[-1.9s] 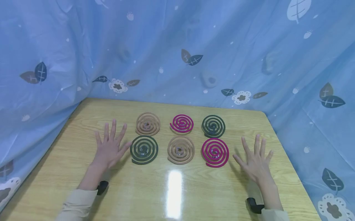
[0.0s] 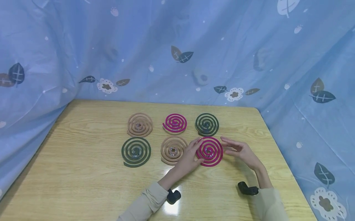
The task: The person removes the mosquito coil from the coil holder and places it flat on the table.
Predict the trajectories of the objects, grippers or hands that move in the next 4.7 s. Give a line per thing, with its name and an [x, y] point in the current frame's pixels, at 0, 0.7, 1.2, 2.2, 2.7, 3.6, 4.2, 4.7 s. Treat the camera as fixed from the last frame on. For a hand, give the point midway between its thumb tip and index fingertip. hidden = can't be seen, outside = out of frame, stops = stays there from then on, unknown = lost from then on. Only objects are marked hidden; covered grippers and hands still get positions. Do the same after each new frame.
large magenta mosquito coil: [210, 152] [209, 151] [210, 150] [216, 152] [224, 156] [233, 161] [235, 158] [237, 158]
left hand: [205, 150] [201, 149] [202, 148] [208, 152] [215, 156] [224, 160] [226, 156] [228, 156]
right hand: [225, 147] [222, 149] [224, 149] [231, 152] [239, 156] [248, 163] [251, 161] [251, 160]

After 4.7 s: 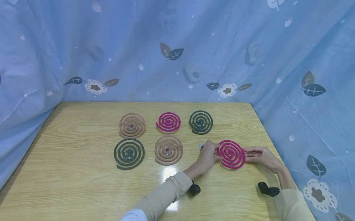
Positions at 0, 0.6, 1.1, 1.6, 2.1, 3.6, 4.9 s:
left hand: [223, 153] [222, 153] [221, 158] [220, 156] [219, 157] [207, 123] [194, 120]
right hand: [245, 156] [244, 155] [244, 154] [243, 154] [242, 154] [230, 137] [215, 122]

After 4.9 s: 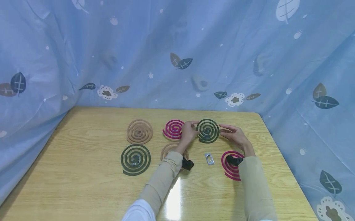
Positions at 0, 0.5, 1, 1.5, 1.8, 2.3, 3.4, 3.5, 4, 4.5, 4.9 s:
dark green mosquito coil: [207, 131] [208, 130] [210, 128] [212, 129] [214, 130] [219, 132] [227, 135] stops
left hand: [200, 128] [200, 127] [202, 126] [205, 127] [207, 128] [211, 131] [219, 134] stops
right hand: [222, 130] [221, 131] [222, 130] [224, 131] [227, 132] [232, 134] [240, 137] stops

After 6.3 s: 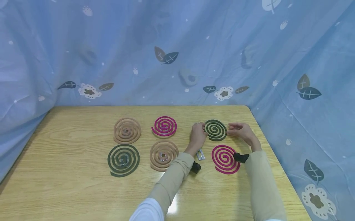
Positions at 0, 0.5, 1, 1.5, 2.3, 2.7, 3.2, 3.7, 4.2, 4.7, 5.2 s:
tan mosquito coil: [164, 156] [164, 156] [164, 156] [164, 156] [164, 156] [165, 157] [166, 156] [166, 157] [169, 160] [175, 163] [182, 164]
left hand: [209, 130] [215, 135] [198, 149] [168, 154] [155, 155] [155, 155] [155, 156] [155, 155] [157, 158] [164, 163] [172, 164]
right hand: [230, 129] [228, 133] [209, 153] [193, 160] [183, 155] [180, 156] [179, 155] [179, 156] [184, 159] [190, 163] [197, 165]

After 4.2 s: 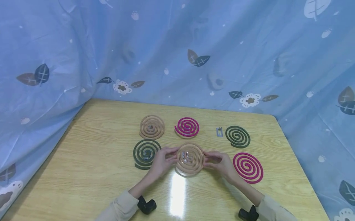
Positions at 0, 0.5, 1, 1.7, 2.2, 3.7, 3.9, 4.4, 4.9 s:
tan mosquito coil: [190, 160] [196, 164] [203, 165] stops
left hand: [179, 156] [186, 162] [193, 164] [195, 166] [195, 163] [195, 162] [194, 161] [194, 151] [191, 138]
right hand: [204, 160] [210, 165] [217, 168] [219, 170] [219, 168] [218, 166] [219, 166] [218, 161] [209, 144]

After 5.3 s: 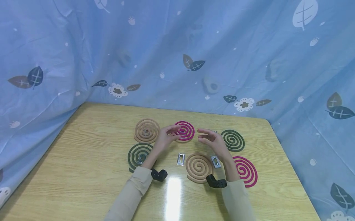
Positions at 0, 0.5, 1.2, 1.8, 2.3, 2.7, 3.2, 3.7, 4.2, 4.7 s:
small magenta mosquito coil: [183, 131] [183, 131] [183, 131] [186, 130] [191, 132] [195, 133] [199, 135] stops
left hand: [181, 131] [178, 126] [176, 127] [178, 127] [182, 130] [186, 133] [190, 136] [194, 138] [191, 137] [191, 138]
right hand: [200, 136] [197, 133] [195, 133] [197, 133] [201, 135] [206, 135] [211, 137] [214, 139] [211, 138] [211, 139]

